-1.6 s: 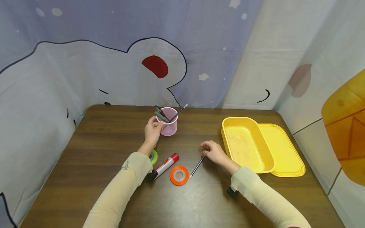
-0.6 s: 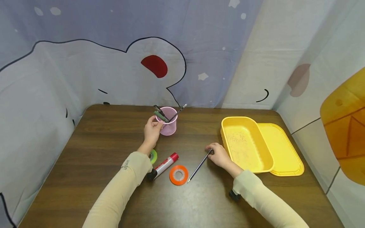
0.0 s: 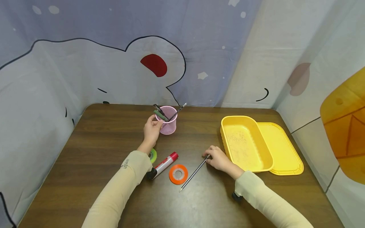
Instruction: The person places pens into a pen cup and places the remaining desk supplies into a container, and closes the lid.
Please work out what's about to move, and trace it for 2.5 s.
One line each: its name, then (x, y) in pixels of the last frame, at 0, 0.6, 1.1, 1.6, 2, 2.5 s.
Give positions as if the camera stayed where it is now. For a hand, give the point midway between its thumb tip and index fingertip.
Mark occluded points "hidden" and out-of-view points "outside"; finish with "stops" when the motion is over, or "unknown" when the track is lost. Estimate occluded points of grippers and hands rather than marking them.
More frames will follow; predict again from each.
dark striped pencil: (194, 173) (193, 179) (193, 176) (196, 158) (195, 137) (190, 117)
right hand: (203, 158) (203, 164) (203, 159) (207, 144) (208, 126) (205, 110)

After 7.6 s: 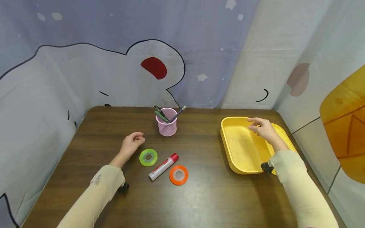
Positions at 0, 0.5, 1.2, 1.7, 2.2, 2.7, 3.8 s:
green tape roll: (148, 157) (148, 157) (148, 157) (149, 157) (148, 157) (150, 156) (173, 146)
left hand: (143, 136) (143, 145) (145, 152) (148, 155) (147, 157) (148, 157) (171, 146)
right hand: (245, 124) (255, 131) (258, 135) stops

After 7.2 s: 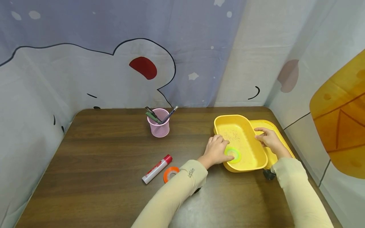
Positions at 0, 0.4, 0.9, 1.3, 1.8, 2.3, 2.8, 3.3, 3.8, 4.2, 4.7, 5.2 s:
orange tape roll: (172, 175) (172, 175) (172, 175) (172, 175) (172, 175) (172, 175) (166, 179) (167, 180) (169, 181) (174, 173) (181, 164) (192, 149)
left hand: (228, 149) (227, 147) (213, 144) (202, 146) (191, 159) (180, 169) (172, 175) (171, 177) (172, 178) (175, 171) (181, 161) (191, 148)

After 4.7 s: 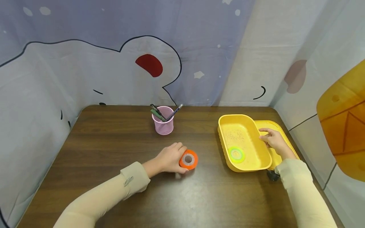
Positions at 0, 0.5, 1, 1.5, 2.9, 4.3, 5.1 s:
orange tape roll: (189, 160) (199, 146) (213, 140) (227, 141) (229, 136) stops
left hand: (185, 159) (194, 147) (209, 141) (221, 143) (225, 136) (226, 135) (218, 133)

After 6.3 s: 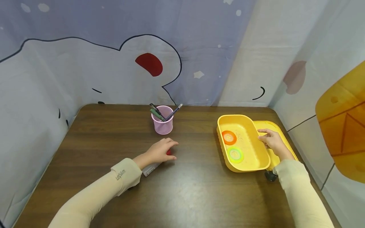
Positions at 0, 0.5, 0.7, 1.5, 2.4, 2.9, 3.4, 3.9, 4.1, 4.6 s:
glue stick with red cap: (153, 167) (153, 167) (153, 167) (158, 162) (167, 157) (177, 152) (191, 147) (204, 143) (211, 142) (226, 141)
left hand: (176, 150) (162, 156) (159, 159) (153, 166) (161, 162) (171, 157) (185, 152) (197, 148) (203, 148) (218, 146)

